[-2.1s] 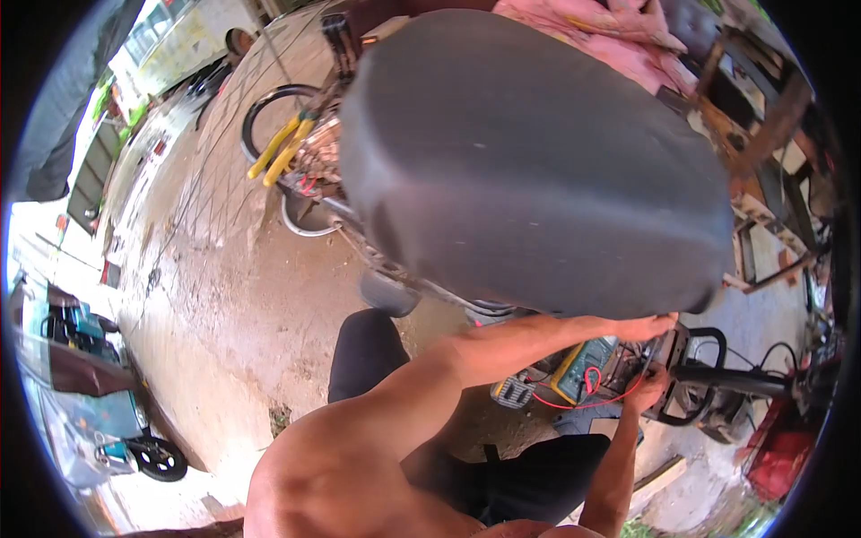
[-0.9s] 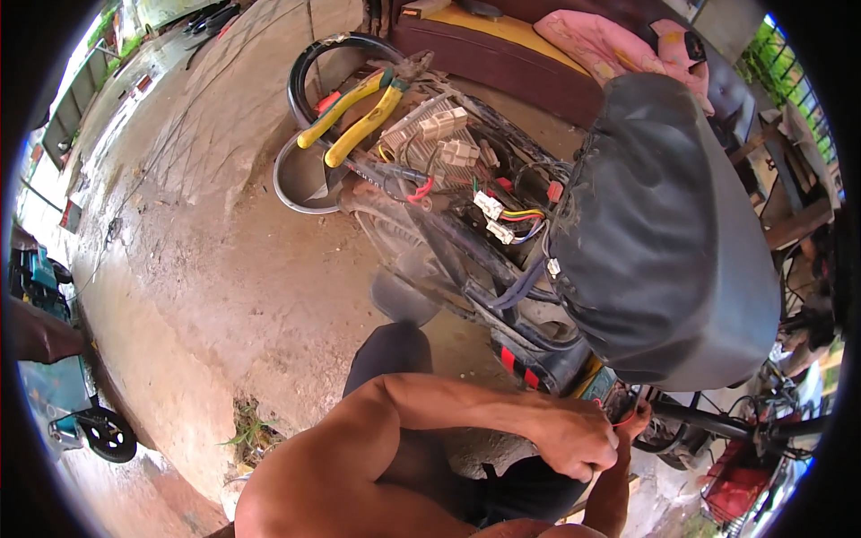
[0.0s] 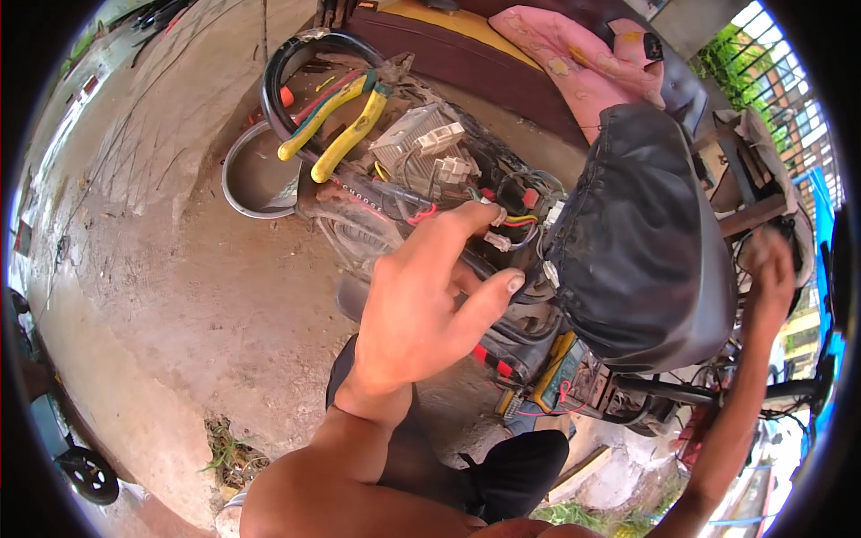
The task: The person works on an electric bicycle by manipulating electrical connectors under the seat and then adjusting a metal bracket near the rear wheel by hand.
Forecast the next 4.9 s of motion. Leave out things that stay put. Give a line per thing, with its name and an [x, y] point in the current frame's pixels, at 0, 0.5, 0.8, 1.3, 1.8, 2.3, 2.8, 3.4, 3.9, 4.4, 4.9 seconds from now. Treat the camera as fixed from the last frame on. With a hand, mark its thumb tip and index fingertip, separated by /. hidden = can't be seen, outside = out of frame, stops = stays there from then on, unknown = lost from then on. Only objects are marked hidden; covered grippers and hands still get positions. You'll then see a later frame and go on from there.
white plastic connector with colored wires: [495, 213] [500, 162] [498, 168] [526, 168] [516, 151] [516, 155] [513, 159] [511, 161] [515, 162] [532, 158] [491, 155]
left hand: [505, 276]/[490, 217] [517, 262]/[498, 181] [507, 256]/[484, 182] [559, 302]/[562, 245] [563, 317]/[567, 258] [564, 317]/[572, 262] [564, 315]/[572, 263] [562, 316]/[570, 264] [562, 311]/[571, 265] [575, 315]/[582, 263] [475, 262]/[481, 221]
right hand: [767, 251]/[766, 229] [581, 121]/[564, 108] [534, 180]/[531, 167] [556, 175]/[562, 162] [549, 150]/[547, 144] [551, 157]/[557, 150] [552, 164]/[553, 157] [546, 169]/[546, 154] [549, 170]/[549, 155] [573, 171]/[569, 153] [537, 195]/[544, 187]

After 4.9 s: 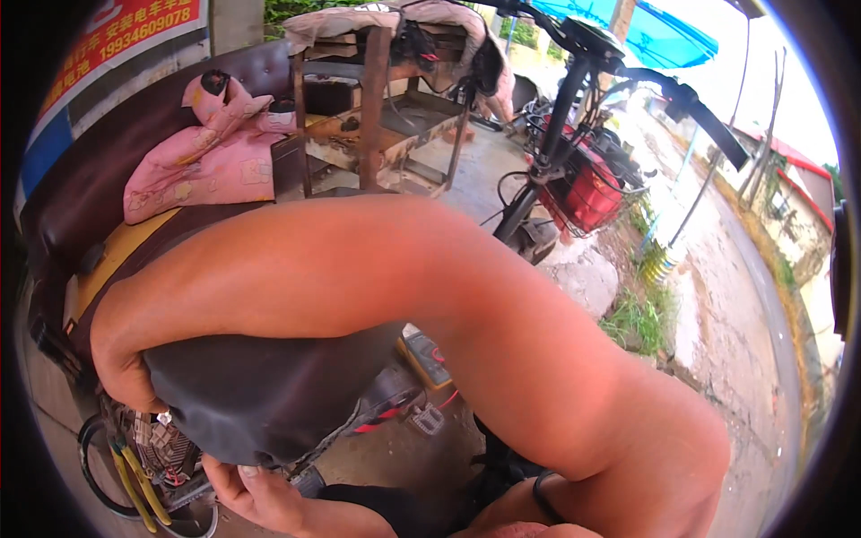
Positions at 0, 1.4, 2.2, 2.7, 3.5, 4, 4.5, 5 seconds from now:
left hand: [240, 462]/[218, 432] [218, 460]/[190, 438] [236, 473]/[200, 448] [279, 435]/[243, 415] [265, 434]/[228, 420] [250, 435]/[211, 426] [253, 432]/[208, 422] [262, 427]/[211, 413]
right hand: [198, 395]/[198, 378] [194, 390]/[195, 376] [187, 401]/[186, 389] [176, 409]/[172, 390] [173, 394]/[173, 388] [171, 387]/[173, 383] [172, 391]/[171, 386] [170, 379]/[170, 376]

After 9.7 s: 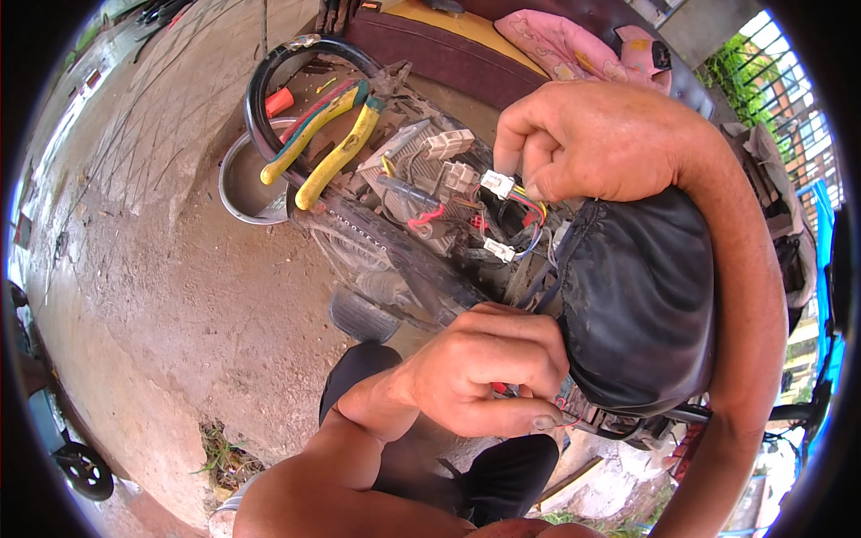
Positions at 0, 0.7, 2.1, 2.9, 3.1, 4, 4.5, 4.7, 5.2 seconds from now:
white plastic connector with colored wires: [498, 183] [468, 188] [492, 201] [485, 217] [489, 221] [490, 199] [489, 203] [490, 211] [498, 217]
left hand: [554, 418]/[538, 402] [553, 331]/[541, 329] [495, 227]/[503, 237] [506, 241]/[510, 252] [516, 244]/[515, 258] [509, 245]/[495, 230] [485, 251]/[478, 266] [508, 267]/[494, 269] [522, 276]/[515, 272]
right hand: [549, 180]/[530, 167] [513, 182]/[489, 166] [522, 190]/[505, 179] [516, 215]/[481, 198] [520, 216]/[484, 205] [519, 196]/[486, 177] [525, 202]/[487, 173] [529, 210]/[487, 179] [525, 207]/[496, 176]

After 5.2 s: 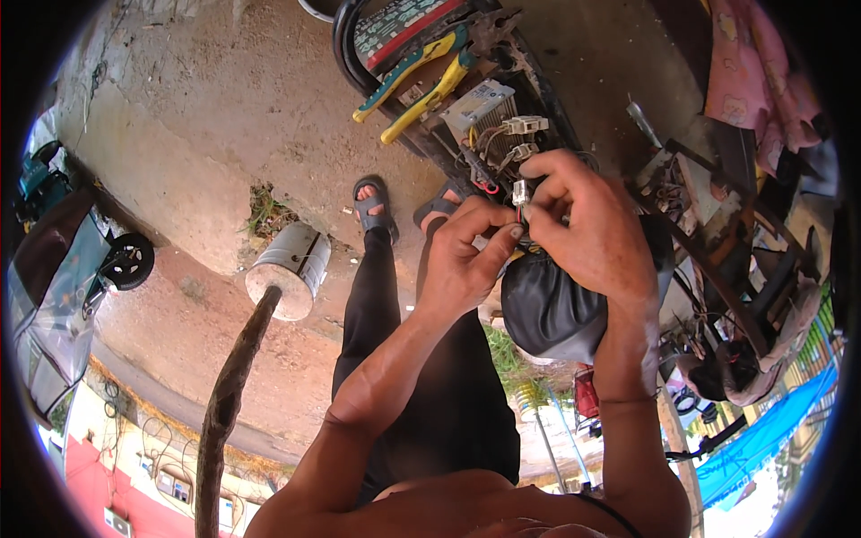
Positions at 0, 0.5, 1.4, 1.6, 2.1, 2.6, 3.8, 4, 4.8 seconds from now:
white plastic connector with colored wires: [521, 192] [471, 203] [483, 201] [485, 201] [485, 198] [485, 202] [515, 204] stops
left hand: [514, 233]/[513, 225] [457, 233]/[469, 227] [467, 232]/[478, 229] [466, 232]/[479, 228] [469, 233]/[481, 227] [468, 236]/[480, 232] [547, 304]/[556, 284] [573, 320]/[586, 292] [579, 319]/[583, 289]
right hand: [534, 210]/[532, 173] [664, 155]/[659, 121] [683, 164]/[661, 124] [687, 163]/[667, 127] [686, 165]/[667, 126] [694, 169]/[675, 129] [743, 204]/[733, 164] [741, 200]/[731, 162] [765, 219]/[749, 199]

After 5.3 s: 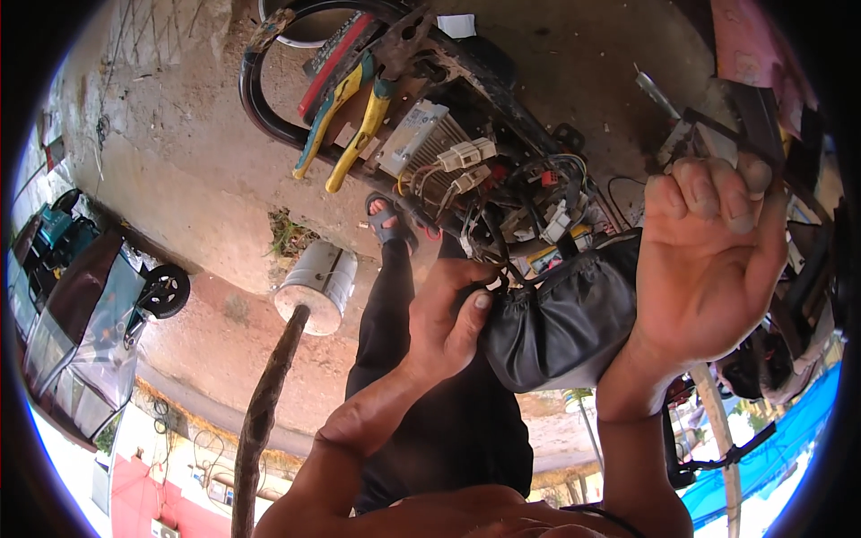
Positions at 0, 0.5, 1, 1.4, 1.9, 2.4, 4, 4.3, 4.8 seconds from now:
left hand: [486, 295]/[486, 274] [497, 286]/[501, 259] [546, 202]/[547, 190] [541, 201]/[530, 194] [538, 188]/[526, 193] [537, 187]/[523, 187] [453, 242]/[465, 210] [456, 230]/[463, 201] [456, 227]/[461, 204]
right hand: [781, 214]/[761, 187] [775, 207]/[759, 177] [784, 205]/[768, 178] [776, 201]/[757, 161] [771, 199]/[748, 154] [768, 194]/[743, 139] [514, 163]/[530, 174] [521, 157]/[523, 155] [513, 185]/[520, 174]

